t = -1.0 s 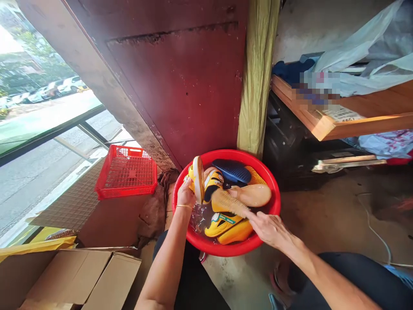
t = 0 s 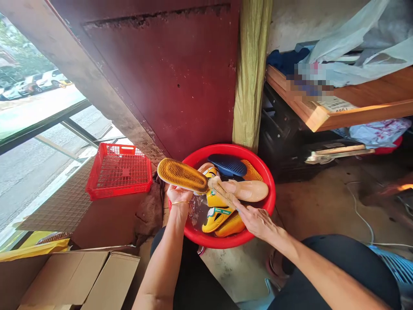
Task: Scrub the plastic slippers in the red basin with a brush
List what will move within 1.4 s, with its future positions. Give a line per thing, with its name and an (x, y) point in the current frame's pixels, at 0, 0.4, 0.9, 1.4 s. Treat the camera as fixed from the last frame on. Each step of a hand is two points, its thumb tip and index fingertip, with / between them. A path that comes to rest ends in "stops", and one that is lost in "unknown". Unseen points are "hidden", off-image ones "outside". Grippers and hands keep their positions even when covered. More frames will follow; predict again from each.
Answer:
wooden scrub brush: (223, 193) (249, 169) (264, 174) (270, 173)
small yellow sandal with blue insole: (183, 176) (188, 172) (196, 182) (200, 183)
left hand: (180, 177)/(179, 184) (180, 175)/(182, 173) (199, 183)/(198, 184) (242, 172)/(242, 170)
right hand: (241, 215)/(231, 202) (261, 190)/(256, 177) (276, 190)/(271, 180) (283, 190)/(275, 182)

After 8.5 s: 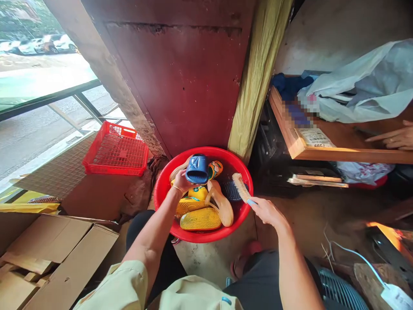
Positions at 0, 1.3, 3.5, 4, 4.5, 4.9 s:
wooden scrub brush: (242, 189) (243, 179) (233, 195) (236, 187) (228, 192) (230, 192)
blue plastic slipper: (232, 191) (232, 191) hidden (227, 183) (234, 175) (234, 175)
left hand: (190, 170)/(196, 171) (228, 200)/(231, 176) unknown
right hand: (251, 204)/(246, 201) (253, 196)/(248, 191) (247, 212)/(240, 209) (246, 204)/(240, 197) (237, 203)/(231, 200) (241, 202)/(236, 198)

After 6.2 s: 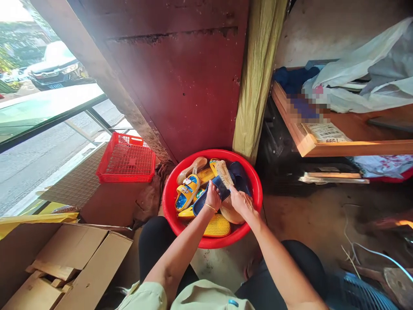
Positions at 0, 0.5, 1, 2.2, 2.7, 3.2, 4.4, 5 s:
wooden scrub brush: (225, 177) (234, 175) (240, 174) (223, 201) (250, 175) (241, 176) (219, 189) (217, 197)
blue plastic slipper: (209, 195) (215, 190) (218, 181) (212, 182) (224, 196) stops
beige plastic sandal: (230, 212) (230, 212) (230, 212) (230, 212) (230, 212) (227, 209) (208, 203) (203, 198)
left hand: (210, 180)/(221, 179) (213, 175)/(223, 173) (215, 187)/(214, 184) (208, 187)/(211, 187) (248, 200)/(245, 198) (226, 197)/(219, 200) (208, 202)/(207, 197) (200, 197)/(201, 194)
right hand: (233, 195)/(230, 187) (243, 194)/(240, 183) (249, 195)/(247, 187) (240, 213)/(231, 206) (262, 194)/(259, 186) (248, 192)/(247, 186) (229, 209)/(226, 200) (230, 213)/(226, 205)

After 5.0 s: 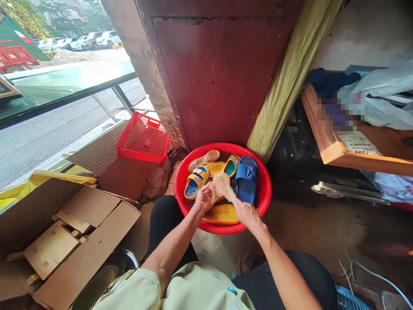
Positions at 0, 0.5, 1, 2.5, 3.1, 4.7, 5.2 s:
wooden scrub brush: (226, 189) (231, 181) (225, 207) (231, 208) (247, 186) (226, 192) (227, 178)
beige plastic sandal: (216, 187) (216, 184) (218, 189) hidden (232, 163) (240, 162) (240, 162)
left hand: (210, 186)/(211, 184) (215, 183)/(215, 181) (215, 200)/(213, 200) unknown
right hand: (237, 207)/(233, 199) (243, 199)/(239, 192) (242, 218)/(237, 220) (248, 220)/(244, 219) (263, 201)/(259, 195) (245, 206)/(239, 200) (237, 201)/(233, 191)

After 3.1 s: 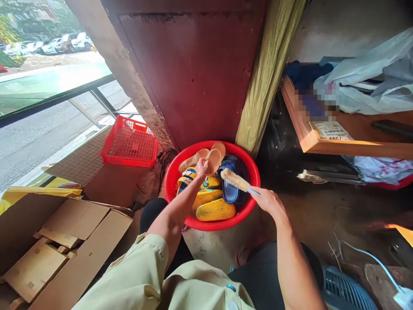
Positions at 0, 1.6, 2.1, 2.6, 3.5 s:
wooden scrub brush: (237, 181) (216, 188) (216, 175) (211, 182) (219, 193)
yellow slipper with teal trim: (207, 198) hidden hidden hidden (210, 189)
right hand: (252, 194)/(248, 188) (235, 200)/(229, 195) (227, 196)/(223, 187) (225, 203)/(219, 192) (236, 197)/(227, 190)

